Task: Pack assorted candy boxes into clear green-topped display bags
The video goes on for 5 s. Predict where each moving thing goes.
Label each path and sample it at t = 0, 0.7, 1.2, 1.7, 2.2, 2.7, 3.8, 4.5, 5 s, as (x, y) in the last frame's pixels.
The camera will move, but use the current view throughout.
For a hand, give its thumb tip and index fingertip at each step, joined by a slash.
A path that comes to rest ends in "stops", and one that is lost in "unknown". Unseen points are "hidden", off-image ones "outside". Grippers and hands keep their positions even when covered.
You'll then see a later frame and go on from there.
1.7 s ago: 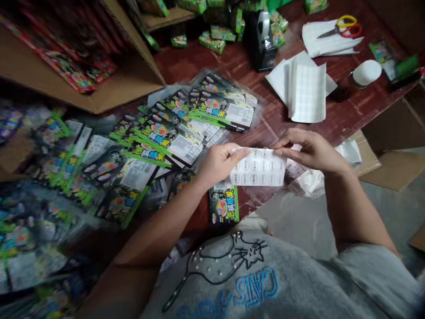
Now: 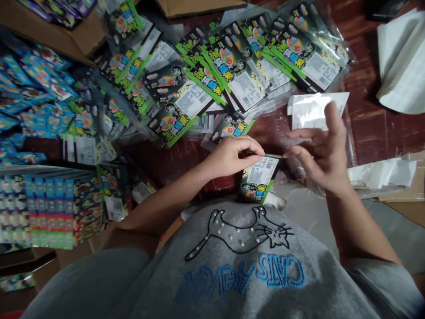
green and black display bag: (259, 178) (259, 178) (243, 136) (238, 173) (240, 179) (246, 182) (146, 184) (108, 188) (104, 189)
green and black display bag: hidden hidden hidden hidden hidden hidden (169, 116) (167, 115) (178, 119)
left hand: (260, 159)/(262, 159) (265, 158)/(264, 156) (208, 137)/(191, 111) (230, 167)/(224, 141) (233, 159)/(233, 154) (242, 163)/(240, 159) (123, 215)/(93, 208) (132, 201)/(101, 198) (186, 150)/(189, 146)
right hand: (289, 159)/(324, 103) (268, 160)/(273, 126) (282, 154)/(319, 121) (246, 157)/(277, 119) (254, 161)/(277, 117) (262, 160)/(280, 116) (120, 146)/(130, 148) (181, 147)/(165, 136) (175, 117)/(160, 111)

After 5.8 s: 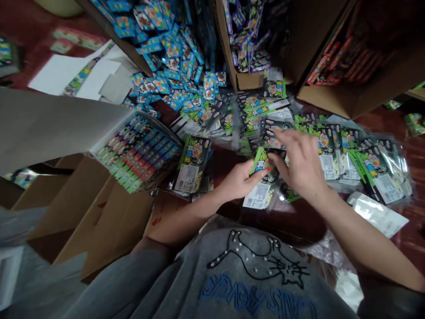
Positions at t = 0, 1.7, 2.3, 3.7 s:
green and black display bag: (264, 175) (289, 201) stops
pile of empty display bags: (264, 111) (253, 132) (259, 143) (264, 125)
left hand: (268, 171)/(266, 168) (247, 142)/(239, 143) (245, 142)/(235, 141) (241, 105)/(229, 93)
right hand: (271, 156)/(272, 134) (258, 110)/(264, 105) (273, 118)/(278, 112) (309, 116)/(317, 113)

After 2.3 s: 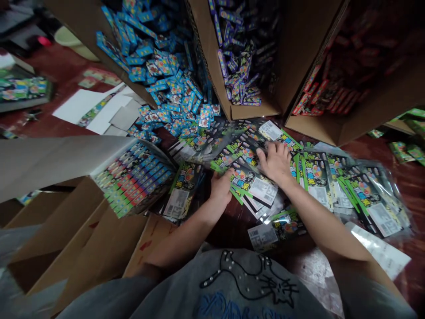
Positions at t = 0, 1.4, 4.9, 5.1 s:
pile of empty display bags: (249, 168) (255, 151) (250, 153) (250, 153)
bunch of purple candy boxes: hidden hidden (250, 72) (263, 92)
left hand: (236, 167)/(227, 165) (234, 133)/(223, 122) (219, 127)/(215, 119) (218, 124)/(216, 120)
right hand: (262, 145)/(268, 139) (296, 144)/(305, 140) (239, 83)/(244, 40) unknown

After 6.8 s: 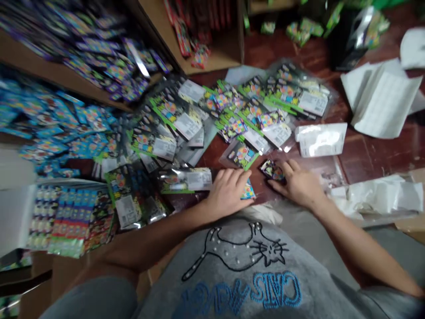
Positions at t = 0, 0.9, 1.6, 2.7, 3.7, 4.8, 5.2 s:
green and black display bag: (186, 180) hidden hidden hidden (191, 179) (216, 188) (215, 192)
blue candy box: (248, 190) hidden (250, 176) (250, 176) (250, 176) (248, 190) (246, 193)
purple candy box: (272, 170) hidden (265, 175) stops
bunch of red candy boxes: hidden outside (264, 138) hidden (275, 134) stops
green candy box: hidden outside (302, 139) (322, 175) hidden (289, 175) (289, 175)
left hand: (251, 197)/(250, 172) outside (263, 137)/(258, 98) (305, 159)/(312, 143) (197, 193)/(203, 164) (223, 204)/(222, 177) (222, 208)/(218, 179)
right hand: (270, 180)/(274, 166) outside (298, 149)/(297, 137) (320, 166)/(319, 178) (275, 196)/(273, 162) (250, 200)/(240, 176) (244, 206)/(237, 179)

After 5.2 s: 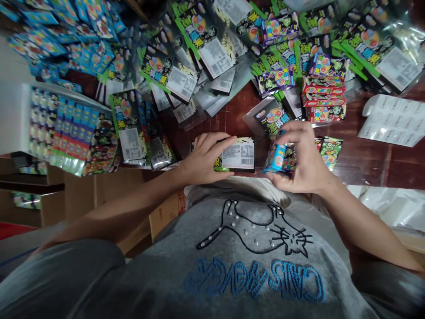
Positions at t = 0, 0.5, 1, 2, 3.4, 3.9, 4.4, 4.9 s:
green and black display bag: (226, 154) (225, 151) (233, 149) (241, 154) (248, 152) (253, 143) (262, 150) (269, 146)
blue candy box: (276, 157) (263, 152) (272, 155) (270, 157) hidden hidden hidden hidden
green candy box: (331, 152) (331, 152) (331, 152) hidden (285, 153) (287, 143) hidden hidden
red candy box: (318, 144) (318, 144) (312, 153) (303, 167) hidden hidden hidden hidden
left hand: (231, 172)/(237, 138) (231, 171)/(237, 136) (235, 169)/(243, 134) (244, 172)/(252, 142) (250, 170)/(258, 138) (254, 161)/(260, 121) (261, 138)/(258, 106) (271, 132)/(271, 118)
right hand: (264, 174)/(267, 139) (262, 175)/(269, 148) (268, 175)/(278, 146) (288, 179)/(283, 150) (289, 172)/(287, 139) (284, 165)/(286, 123) (283, 130)/(283, 117) (288, 131)/(286, 121)

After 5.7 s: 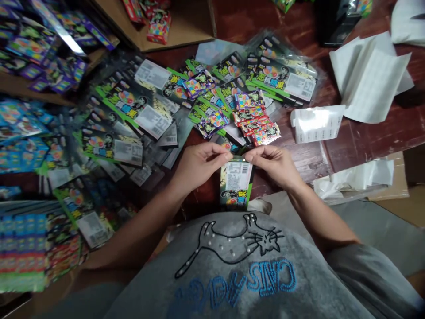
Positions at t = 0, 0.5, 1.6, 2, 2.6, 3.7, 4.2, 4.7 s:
green and black display bag: (236, 183) (245, 184) (247, 187) (246, 191) (217, 195) (178, 225) (168, 235) (155, 253)
left hand: (232, 158)/(229, 158) (244, 163)/(241, 162) (247, 165)/(251, 166) (247, 168)/(248, 168) (207, 173)/(198, 168) (156, 207)/(161, 198) (143, 223)/(145, 209) (125, 243)/(142, 224)
right hand: (247, 159)/(246, 159) (321, 113)/(313, 101) (332, 119)/(347, 80) (262, 172)/(245, 139) (239, 177)/(240, 134) (183, 205)/(168, 184) unknown

